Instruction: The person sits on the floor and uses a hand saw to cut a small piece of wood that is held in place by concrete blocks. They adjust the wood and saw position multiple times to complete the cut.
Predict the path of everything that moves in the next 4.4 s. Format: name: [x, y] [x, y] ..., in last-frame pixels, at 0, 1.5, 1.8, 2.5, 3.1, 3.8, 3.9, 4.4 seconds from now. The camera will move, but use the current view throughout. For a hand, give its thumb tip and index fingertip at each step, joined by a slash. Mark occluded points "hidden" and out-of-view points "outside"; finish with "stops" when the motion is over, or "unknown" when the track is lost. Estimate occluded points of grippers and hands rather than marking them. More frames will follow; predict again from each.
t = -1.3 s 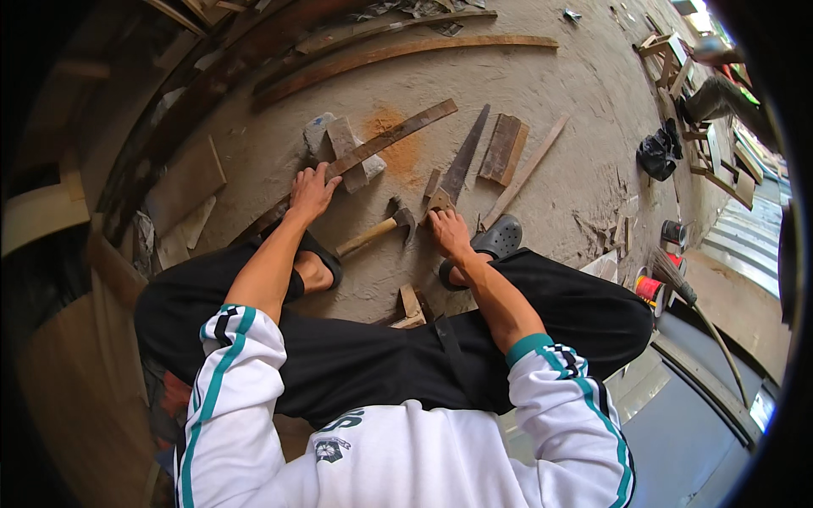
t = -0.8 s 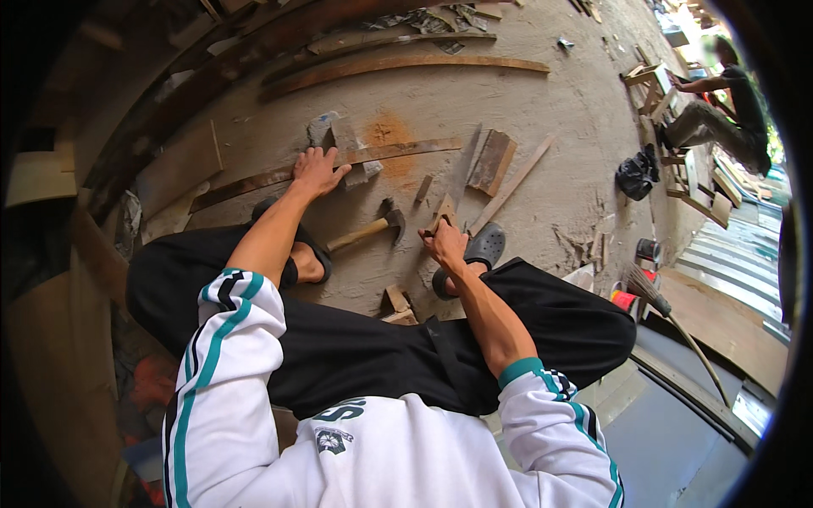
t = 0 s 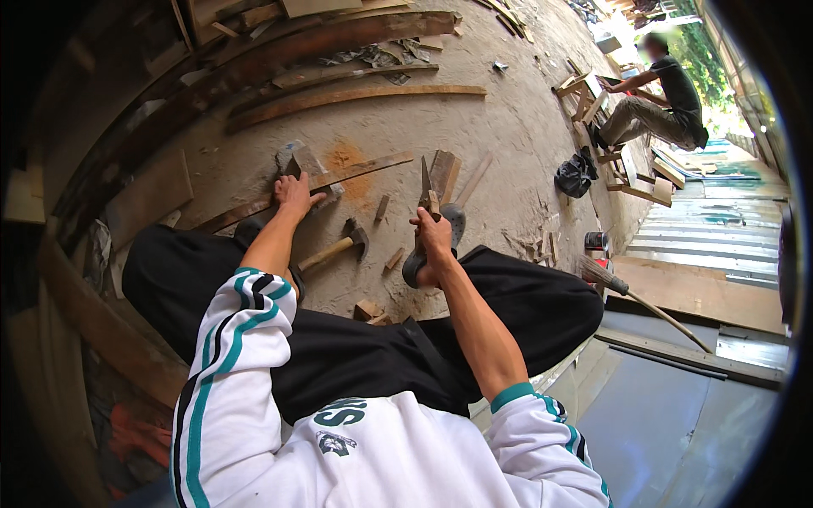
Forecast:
hand saw with wooden handle: [428, 190] [384, 169] [375, 167] [408, 160] [411, 168] [376, 195] [375, 193] [380, 199]
long thin dark wooden strip: [305, 188] [305, 187] [308, 184] [315, 184] [328, 176] [332, 176] stops
left hand: [323, 196]/[301, 180] [327, 200]/[313, 173] [326, 186]/[311, 178] [332, 189]/[324, 172] [343, 181]/[336, 165] [350, 164]/[338, 171] stops
right hand: [419, 208]/[418, 216] [376, 210]/[379, 210] [370, 209]/[375, 205] [419, 193]/[412, 203] [421, 205]/[412, 213] [384, 239]/[392, 244] [380, 240]/[389, 249] [393, 237]/[397, 246]

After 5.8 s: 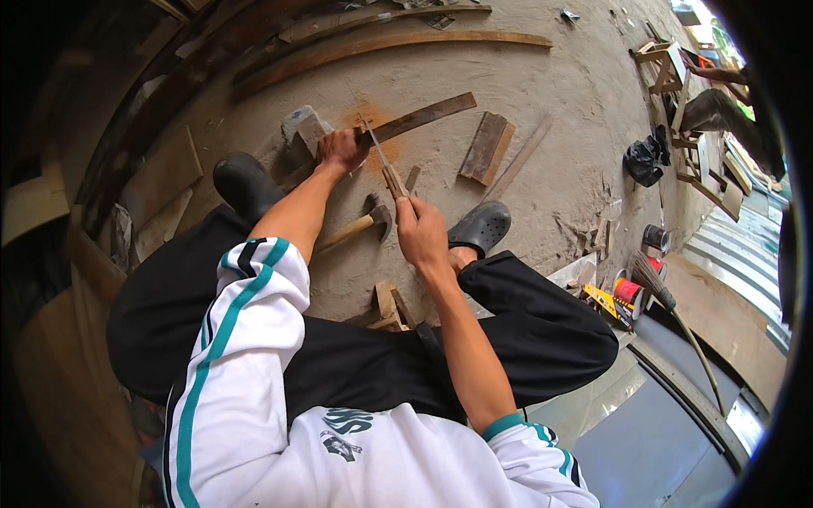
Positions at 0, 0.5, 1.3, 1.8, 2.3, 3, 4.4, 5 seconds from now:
hand saw with wooden handle: [385, 165] [381, 168] [381, 167] [360, 145] [366, 155] [281, 99] [289, 63] [525, 183]
long thin dark wooden strip: [352, 144] [350, 145] [333, 153] [326, 159] [328, 161] [245, 180] [238, 158] [238, 158]
short flat wooden block: [313, 133] [313, 133] [313, 133] [313, 133] [316, 140] [234, 168] [240, 183] [240, 183]
small wedge-shaped concrete block: hidden hidden hidden hidden hidden hidden [112, 79] [403, 148]
left hand: [372, 133]/[354, 142] [372, 131]/[354, 142] [355, 155]/[339, 128] [337, 181]/[302, 151] [347, 169]/[308, 130] [260, 185]/[245, 166] [179, 88]/[148, 60] [410, 112]/[383, 130]
right hand: [401, 209]/[402, 220] [399, 210]/[400, 221] [410, 206]/[419, 234] [353, 184]/[380, 188] [361, 202]/[385, 200] [286, 161]/[304, 145] [296, 139]/[310, 117] [528, 204]/[531, 220]

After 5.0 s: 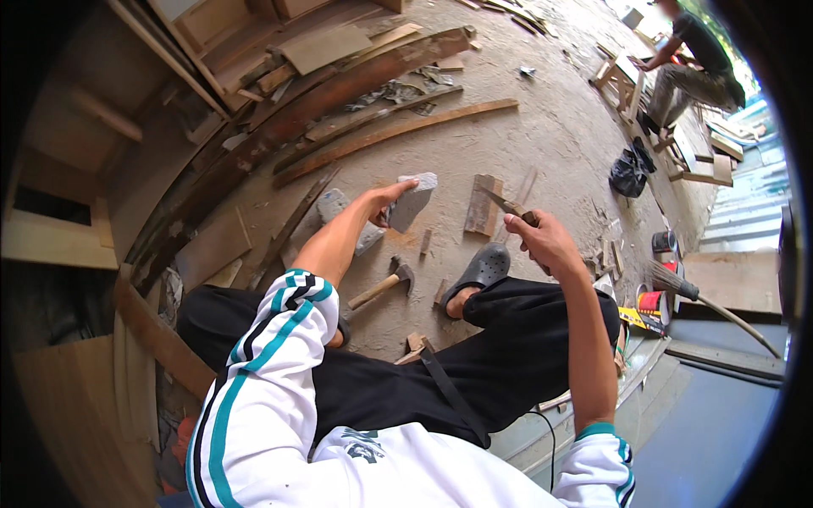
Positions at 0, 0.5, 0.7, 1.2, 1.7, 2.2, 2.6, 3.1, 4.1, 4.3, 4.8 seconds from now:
hand saw with wooden handle: [503, 203] [512, 197] [499, 180] [480, 191] [468, 202] [457, 212] [486, 212] [483, 223] [456, 237] [451, 241] [444, 243]
long thin dark wooden strip: [290, 226] [290, 226] [290, 226] [290, 226] [291, 227] [311, 223] [348, 215] [351, 217] [337, 227] [339, 225] [348, 218]
small wedge-shaped concrete block: [412, 199] [437, 203] [431, 189] [418, 187] stops
left hand: [418, 181]/[402, 203] [427, 185]/[436, 220] [425, 177]/[420, 202] [418, 187]/[400, 184] [303, 231]/[288, 213] [314, 236]/[309, 216] [357, 223]/[363, 202] [350, 230]/[339, 209] [315, 251]/[305, 238] [318, 249]/[308, 237] [325, 241]/[315, 230]
right hand: [508, 216]/[518, 233] [504, 223]/[525, 228] [498, 216]/[520, 218] [486, 228]/[508, 228] [476, 242]/[498, 237] [463, 240]/[489, 239] [488, 238]/[513, 240] [488, 247]/[511, 248] [472, 262]/[498, 257] [467, 267]/[493, 259] [460, 270]/[484, 264]

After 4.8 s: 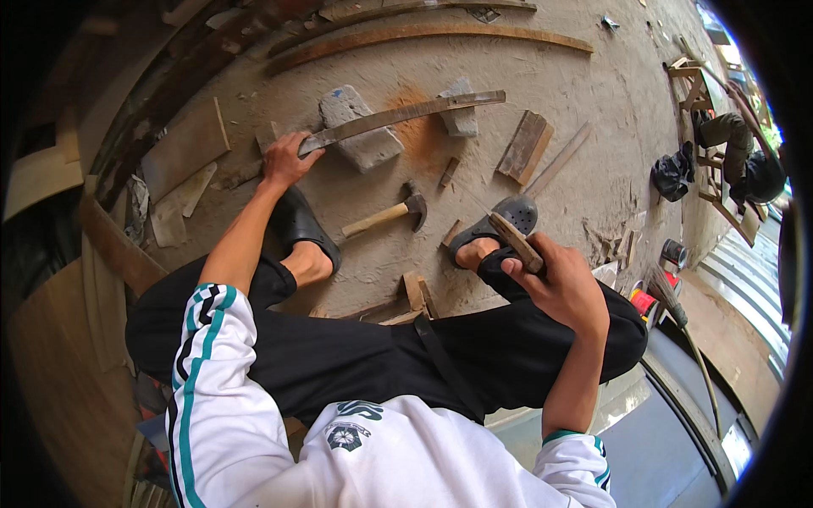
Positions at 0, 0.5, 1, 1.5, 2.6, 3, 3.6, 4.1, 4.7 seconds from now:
hand saw with wooden handle: [493, 216] [492, 207] [493, 181] [495, 188] [489, 209] [486, 222] [498, 239] [530, 247] [557, 251]
long thin dark wooden strip: [356, 127] [369, 94] [384, 84] [400, 81] [379, 143] [389, 138] [399, 155] [446, 147] [446, 137]
left hand: [320, 150]/[309, 134] [375, 131]/[363, 114] [409, 129]/[389, 111] [402, 125]/[386, 108] [381, 160]/[381, 134] [364, 146]/[367, 126] [363, 134]/[369, 114] [375, 126]/[384, 109] [379, 118]/[377, 111]
right hand: [507, 264]/[534, 261] [513, 259]/[536, 260] [522, 234]/[536, 236] [513, 238]/[532, 242] [500, 259]/[524, 256] [490, 259]/[518, 258] [499, 284]/[526, 278] [521, 296]/[544, 289] [540, 320]/[562, 310]

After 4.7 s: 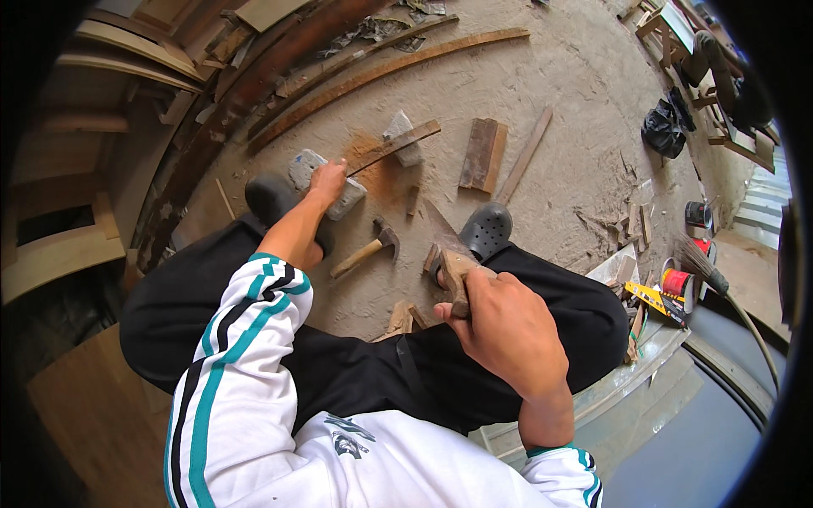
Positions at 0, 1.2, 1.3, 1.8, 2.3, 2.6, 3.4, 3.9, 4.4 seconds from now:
hand saw with wooden handle: [446, 237] [355, 194] [358, 197] [370, 208] [361, 201] [364, 203] [366, 195] [377, 205] [374, 215]
long thin dark wooden strip: [333, 174] [352, 169] [354, 167] [352, 173] stops
left hand: [343, 169]/[343, 164] [353, 170]/[353, 164] [352, 171]/[353, 163] [356, 179]/[356, 163] [366, 163]/[363, 170] stops
right hand: [442, 310]/[477, 298] [366, 239]/[388, 252] [371, 242]/[393, 256] [383, 252]/[401, 267] [366, 239]/[383, 256] [372, 247]/[382, 257] [382, 232]/[387, 254] [393, 241]/[397, 263] [392, 248]/[395, 272]

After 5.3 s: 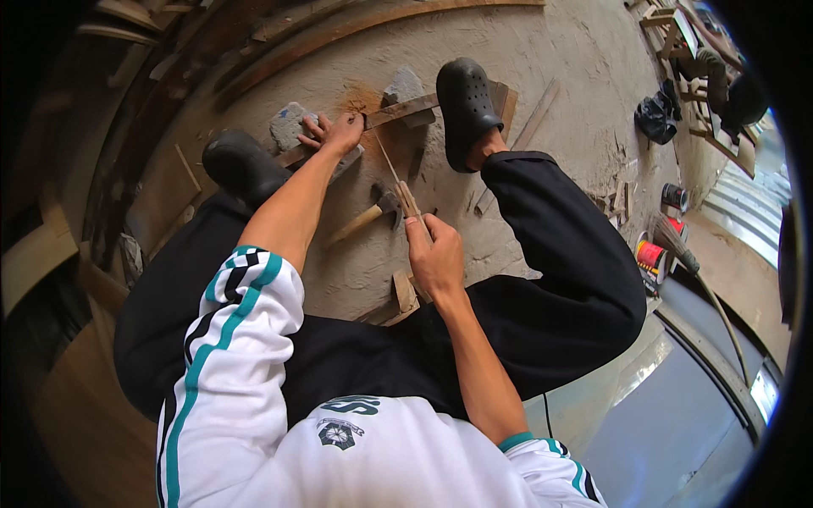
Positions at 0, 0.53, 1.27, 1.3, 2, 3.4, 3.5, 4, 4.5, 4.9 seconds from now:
hand saw with wooden handle: [395, 175] [394, 172] [391, 148] [392, 154] [393, 162] [396, 163] [402, 178] [403, 192] [399, 180] [405, 191]
right hand: [413, 217]/[418, 235] [413, 214]/[416, 234] [417, 194]/[417, 217] [416, 191]/[416, 214] [417, 205]/[420, 224] [425, 192]/[422, 225] [428, 208]/[424, 247] [424, 231]/[426, 269] [418, 213]/[416, 244] [422, 217]/[428, 263]

